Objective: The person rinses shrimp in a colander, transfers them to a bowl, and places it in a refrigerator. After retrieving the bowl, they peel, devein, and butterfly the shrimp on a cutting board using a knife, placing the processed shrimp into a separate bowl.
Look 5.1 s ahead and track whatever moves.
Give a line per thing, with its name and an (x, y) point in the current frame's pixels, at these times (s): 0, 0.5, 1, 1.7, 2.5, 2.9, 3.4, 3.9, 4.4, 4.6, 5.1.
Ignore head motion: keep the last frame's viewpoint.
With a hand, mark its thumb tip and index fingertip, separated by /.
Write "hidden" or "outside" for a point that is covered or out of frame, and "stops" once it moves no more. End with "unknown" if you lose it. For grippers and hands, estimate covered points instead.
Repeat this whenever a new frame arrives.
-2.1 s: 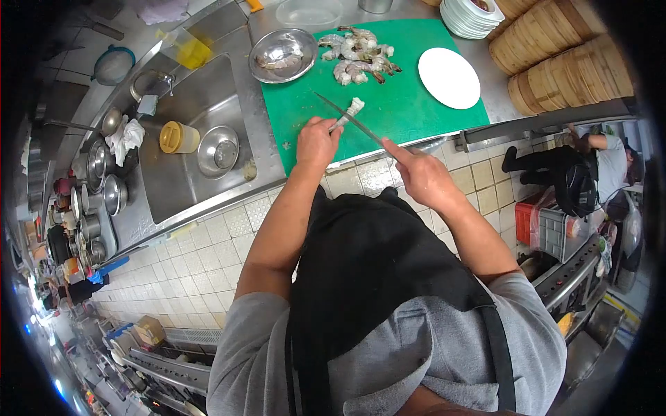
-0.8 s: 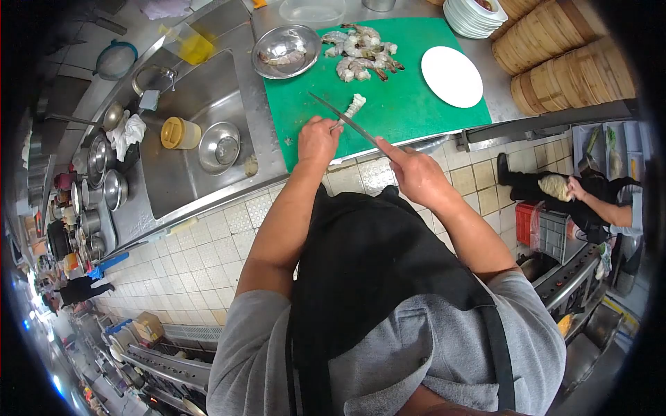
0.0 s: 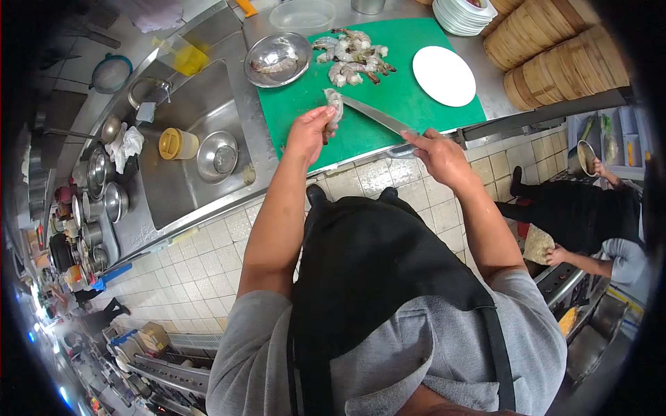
large kitchen knife with black handle: (395, 126) (362, 96) (362, 96) (362, 96) (362, 96) (362, 96) (369, 96) (407, 132) (388, 146) (377, 145) (379, 144)
peeled raw shrimp: (334, 109) (332, 111) (330, 112) (317, 107) (263, 77) (265, 69) stops
peeled raw shrimp: hidden hidden hidden hidden hidden hidden hidden (351, 67) (306, 113) stops
left hand: (331, 109)/(338, 109) (321, 114)/(335, 111) (319, 116)/(332, 113) (306, 108)/(317, 104) (240, 66)/(237, 65) (213, 139)/(216, 137) (281, 107)/(280, 97) (356, 63)/(357, 50) (302, 122)/(293, 119) (308, 115)/(296, 118) (311, 112)/(302, 107)
right hand: (419, 154)/(405, 133) (342, 113)/(344, 100) (332, 108)/(326, 93) (333, 97)/(333, 101) (299, 85)/(302, 92) (231, 117)/(225, 104) (397, 110)/(390, 92) (442, 156)/(438, 145) (416, 161)/(408, 158) (403, 160)/(392, 143) (400, 157)/(388, 139)

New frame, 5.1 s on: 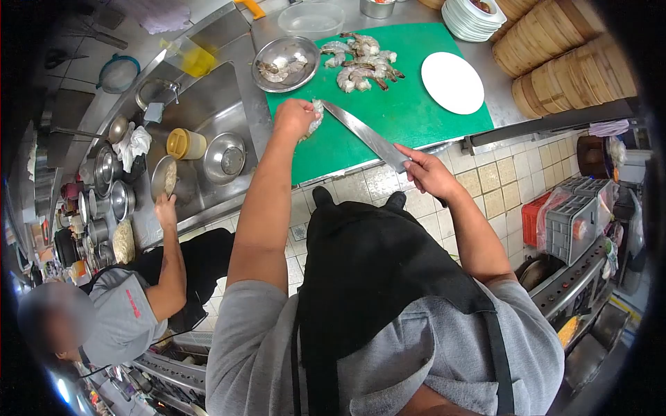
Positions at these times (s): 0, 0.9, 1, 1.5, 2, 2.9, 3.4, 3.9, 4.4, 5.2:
large kitchen knife with black handle: (386, 151) (383, 183) (387, 184) (395, 151) (381, 142) (364, 137) (360, 137) (358, 142) (352, 142) (346, 147)
peeled raw shrimp: (316, 114) (316, 120) (318, 118) (337, 122) stops
left hand: (318, 117)/(310, 111) (316, 114)/(309, 112) (317, 116)/(309, 112) (332, 131)/(333, 119) (335, 133)/(334, 123) (336, 134)/(332, 125) (334, 136)/(328, 128) (333, 140)/(327, 132) (330, 142)/(324, 136) (328, 146)/(321, 141)
right hand: (406, 165)/(395, 146) (409, 197)/(396, 180) (415, 197)/(403, 179) (425, 184)/(412, 157) (411, 172)/(397, 146) (400, 163)/(380, 138) (401, 168)/(378, 140) (396, 170)/(375, 144) (393, 169)/(370, 143) (387, 173)/(364, 148)

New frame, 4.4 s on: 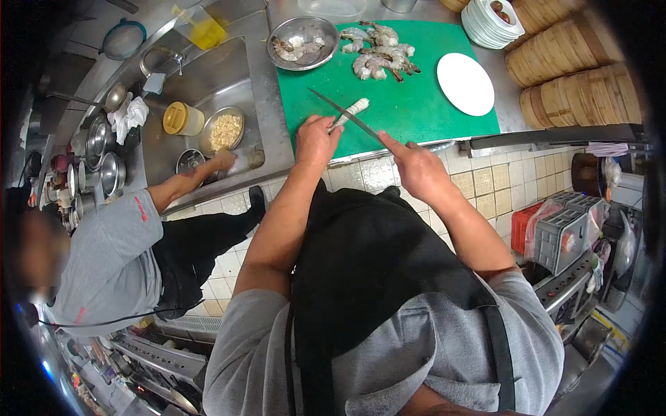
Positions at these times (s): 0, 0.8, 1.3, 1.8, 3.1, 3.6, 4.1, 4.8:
large kitchen knife with black handle: (366, 129) (359, 133) (405, 117) (371, 93) (378, 90) stops
peeled raw shrimp: (352, 111) (350, 110) (355, 101) (334, 98) (346, 99) (336, 89) (330, 89) (308, 92)
left hand: (340, 127)/(334, 120) (338, 131)/(331, 125) (351, 112)/(345, 102) (324, 98)/(336, 94) (338, 99)/(347, 99) (325, 88)/(336, 83) (321, 90)/(330, 79) (296, 94)/(303, 85)
right hand: (404, 160)/(384, 132) (398, 164)/(377, 136) (432, 148)/(420, 123) (403, 113)/(392, 100) (352, 86)/(350, 80) (358, 74)/(356, 73) (345, 98)/(347, 94) (327, 73)/(321, 80)

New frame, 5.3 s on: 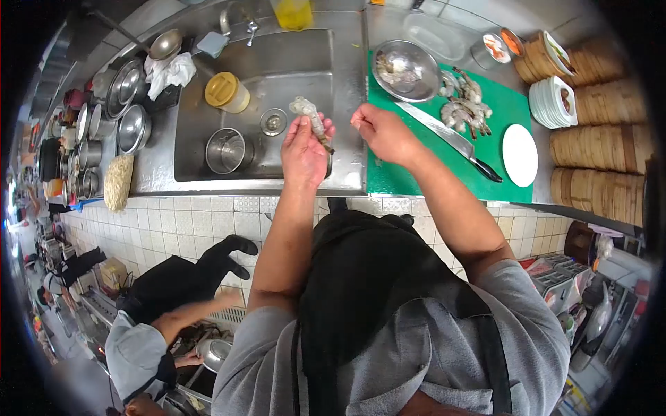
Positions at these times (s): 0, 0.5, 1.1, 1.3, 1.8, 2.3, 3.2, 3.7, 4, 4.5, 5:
large kitchen knife with black handle: (452, 137) (452, 137) (451, 141) (452, 143) (478, 183) (468, 201) (462, 202) (455, 219) (477, 193) (473, 196) (470, 175)
peeled raw shrimp: (313, 118) (247, 147) (387, 61) (387, 68) (387, 68) (387, 68) (387, 68) (387, 68) (387, 68) hidden hidden
peeled raw shrimp: (448, 113) (448, 113) (448, 113) (448, 113) (452, 111) (434, 140) (432, 139) (432, 138) (453, 154) stops
left hand: (303, 121)/(309, 116) (235, 147)/(239, 140) (399, 58)/(391, 49) (460, 85)/(457, 78) (444, 113)/(441, 112) (434, 142)/(421, 136) (430, 138)/(425, 128) (427, 138)/(424, 128) (440, 160)/(446, 148) (442, 159)/(441, 148) (440, 158)/(438, 148)
right hand: (356, 119)/(358, 122) (328, 100)/(328, 95) (471, 165)/(474, 161) (480, 172)/(482, 162) (505, 218)/(507, 207) (489, 229)/(485, 217) (482, 226)/(479, 206) (476, 246)/(473, 226) (489, 238)/(496, 214) (490, 238)/(493, 213) (486, 220)/(489, 194)

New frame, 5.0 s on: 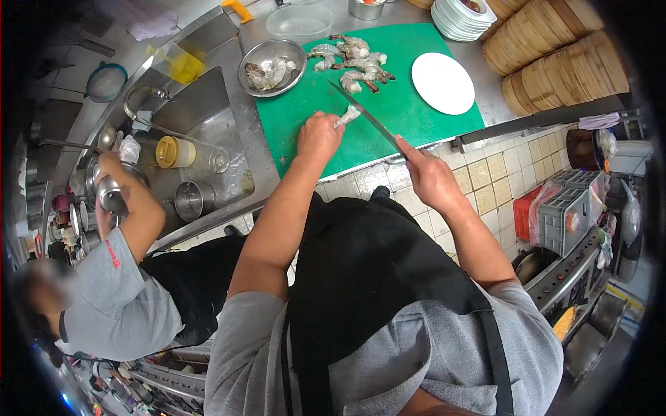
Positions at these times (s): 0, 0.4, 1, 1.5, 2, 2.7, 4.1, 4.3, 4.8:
large kitchen knife with black handle: (382, 129) (371, 127) (375, 137) (365, 132) (364, 139) (358, 146) (400, 123) (391, 127) (357, 108)
peeled raw shrimp: (349, 115) (347, 116) (346, 116) (345, 115) (345, 119) (345, 119) (341, 110) (327, 111) (309, 112)
left hand: (341, 128)/(336, 119) (342, 128)/(337, 119) (342, 128)/(336, 119) (340, 133)/(334, 123) (335, 136)/(330, 128) (332, 141)/(326, 135) (340, 119)/(337, 115) (318, 114)/(330, 109) (298, 118)/(316, 110)
right hand: (412, 166)/(400, 138) (402, 160)/(388, 133) (403, 163)/(388, 136) (396, 160)/(381, 135) (399, 168)/(381, 142) (394, 173)/(373, 146) (426, 154)/(414, 129) (418, 155)/(405, 131) (389, 129)/(374, 114)

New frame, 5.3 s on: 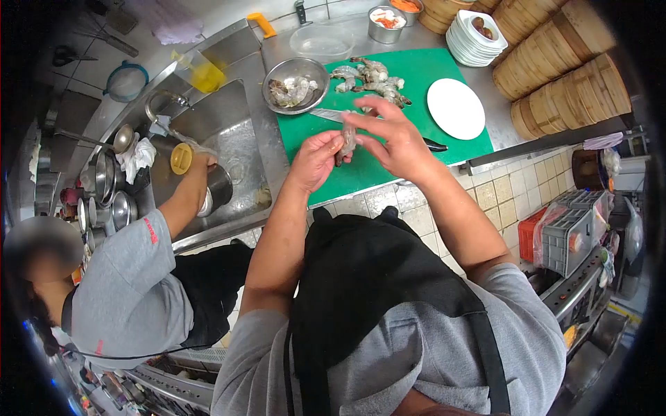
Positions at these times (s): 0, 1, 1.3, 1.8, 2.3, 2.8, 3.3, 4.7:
large kitchen knife with black handle: (380, 124) (380, 124) (380, 124) (380, 124) (380, 124) (388, 129) (452, 166) (414, 168)
peeled raw shrimp: (349, 139) (348, 133) (347, 131) (341, 123) (295, 93) stops
peeled raw shrimp: (371, 102) (371, 102) (371, 102) (371, 102) (371, 102) (371, 102) (369, 106) (354, 128)
left hand: (338, 139)/(352, 135) (339, 139)/(351, 136) (338, 136)/(348, 134) (330, 131)/(338, 127) (285, 92)/(285, 88) (346, 111)/(349, 101) (366, 113)/(364, 105) (356, 131)/(350, 125)
right hand: (361, 137)/(355, 118) (355, 124)/(351, 116) (356, 125)/(353, 114) (364, 120)/(365, 113) (366, 124)/(361, 117) (423, 150)/(415, 134) (477, 199)/(474, 190) (432, 188)/(424, 167)

